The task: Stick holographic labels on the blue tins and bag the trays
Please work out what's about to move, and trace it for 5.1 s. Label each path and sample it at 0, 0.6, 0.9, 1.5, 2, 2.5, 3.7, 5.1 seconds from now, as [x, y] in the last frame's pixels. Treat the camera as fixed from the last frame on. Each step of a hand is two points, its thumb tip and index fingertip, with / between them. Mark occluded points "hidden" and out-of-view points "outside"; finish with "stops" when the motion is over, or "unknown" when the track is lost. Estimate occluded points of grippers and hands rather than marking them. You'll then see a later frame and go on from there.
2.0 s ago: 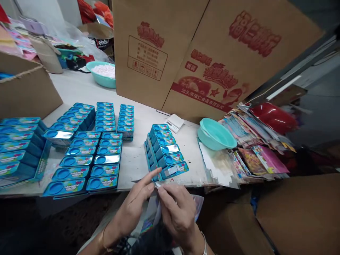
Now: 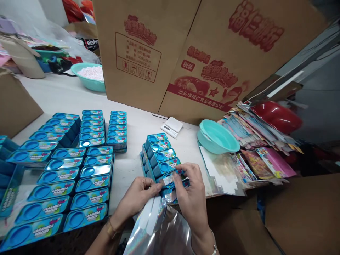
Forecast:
holographic label sheet: [158, 230] outside outside outside outside [137, 215] outside [128, 218]
holographic label: hidden hidden hidden [162, 247] [156, 181] [161, 168] [167, 167] [167, 167]
holographic label: hidden hidden hidden hidden hidden hidden [156, 247] [151, 163]
left hand: [165, 183]/[154, 196] [156, 222]/[160, 195] [161, 242]/[164, 205] [154, 236]/[163, 212] [143, 176]/[151, 202] [157, 169]/[149, 184] [149, 243]/[158, 215] [152, 168]/[144, 180]
right hand: [178, 172]/[175, 168] [170, 240]/[173, 214] [167, 233]/[169, 215] outside [167, 174]/[172, 183] [171, 159]/[173, 165] [164, 251]/[159, 233] [160, 153]/[165, 160]

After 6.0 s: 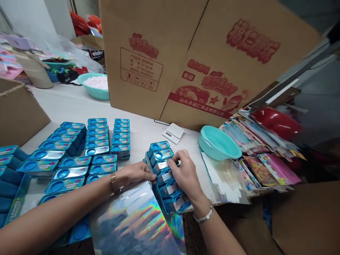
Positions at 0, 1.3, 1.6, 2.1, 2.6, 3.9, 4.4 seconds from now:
holographic label sheet: [135, 221] outside outside outside outside outside outside
holographic label: hidden outside outside outside outside outside [168, 221]
left hand: [162, 177]/[153, 184] outside/[166, 217] outside/[159, 204] [172, 252]/[159, 201] [173, 252]/[159, 201] [168, 239]/[158, 197] [154, 226]/[157, 250]
right hand: [173, 160]/[174, 163] outside outside outside outside outside [188, 204]/[190, 197]

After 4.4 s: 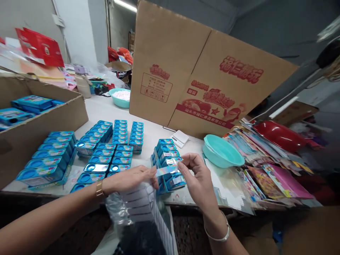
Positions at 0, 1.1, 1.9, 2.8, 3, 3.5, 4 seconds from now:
holographic label sheet: [142, 220] [141, 167] [143, 205] [141, 241] [149, 228] [144, 180] [142, 163]
holographic label: [167, 170] [165, 146] [167, 148] stops
holographic label: hidden hidden hidden [157, 210] [178, 205] [168, 147] [162, 138]
left hand: [159, 169]/[159, 190] [163, 146]/[158, 157] [155, 168]/[152, 162] [158, 181]/[152, 167] [152, 172]/[151, 163] [163, 147]/[157, 160] [161, 138]/[154, 146]
right hand: [180, 162]/[182, 161] [169, 143]/[168, 142] [170, 191]/[169, 177] [173, 208]/[168, 213] [189, 202]/[184, 208] [171, 138]/[174, 138] [168, 136]/[167, 134]

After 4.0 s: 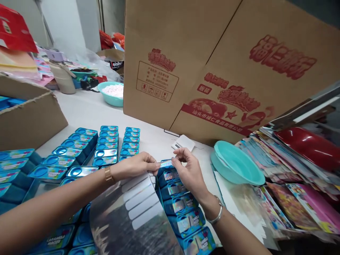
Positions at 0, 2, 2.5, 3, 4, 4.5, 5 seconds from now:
holographic label sheet: [133, 220] outside outside outside outside outside outside
tray of blue tins: [182, 209] [219, 207] [227, 202] [223, 201] stops
tray of blue tins: [84, 230] [84, 230] [84, 230] [84, 230] [109, 219] [162, 240] [181, 195]
left hand: [164, 166]/[154, 177] outside/[227, 226] unknown
right hand: [174, 158]/[174, 155] outside/[228, 241] [246, 236]/[242, 225] outside/[158, 242] [118, 225]/[122, 192] outside/[177, 217] [232, 231]/[213, 202]

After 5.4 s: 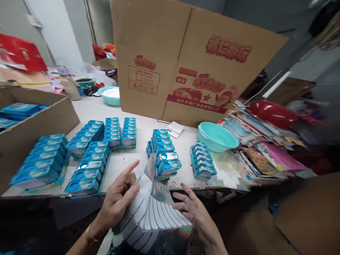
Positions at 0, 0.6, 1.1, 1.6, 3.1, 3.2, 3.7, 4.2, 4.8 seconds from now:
holographic label sheet: [151, 216] [157, 226] [151, 247] [146, 228] [145, 193] [146, 194] [152, 201] [138, 223] [131, 230]
holographic label: hidden hidden hidden [156, 210] [165, 164] [165, 164] [168, 166] stops
left hand: [137, 182]/[136, 160] [124, 186]/[117, 166] [163, 210]/[167, 218] [158, 191]/[155, 205] [158, 161]/[155, 176] [159, 162]/[156, 176] [163, 164]/[158, 180] [158, 191]/[158, 195] [153, 189]/[157, 188]
right hand: [187, 198]/[182, 184] [192, 232]/[191, 230] [189, 206]/[186, 189] [169, 200]/[161, 196] [174, 158]/[174, 164] [174, 159]/[174, 165] [174, 160]/[173, 159] [157, 210]/[154, 203] [156, 214]/[149, 210]

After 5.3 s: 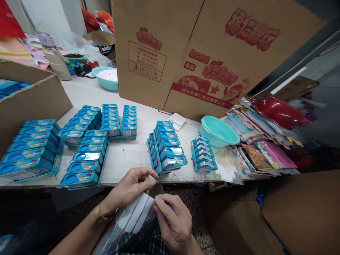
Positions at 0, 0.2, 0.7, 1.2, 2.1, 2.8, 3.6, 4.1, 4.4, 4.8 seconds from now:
holographic label sheet: [135, 225] [134, 223] [134, 223] [138, 205] [154, 183] [145, 220] [146, 220] [143, 185] [150, 171] [151, 167]
holographic label: [143, 215] [143, 215] [146, 209] [165, 164] [169, 151] stops
holographic label: hidden hidden hidden hidden hidden hidden [159, 187] [164, 153] [165, 144] [166, 140]
left hand: [157, 181]/[158, 180] [157, 177]/[157, 176] [153, 172]/[154, 173] [151, 169]/[161, 170] [165, 150]/[160, 162] [159, 178]/[157, 182] [154, 176]/[154, 185] [152, 151]/[161, 162] [162, 142]/[154, 153] [163, 139]/[154, 147]
right hand: [160, 207]/[154, 198] [160, 209]/[153, 201] [162, 203]/[157, 208] [176, 159]/[175, 160] [176, 146]/[174, 145] [166, 195]/[161, 191] [170, 190]/[164, 191] [174, 143]/[174, 149] [171, 137]/[173, 143] [173, 135]/[174, 140]

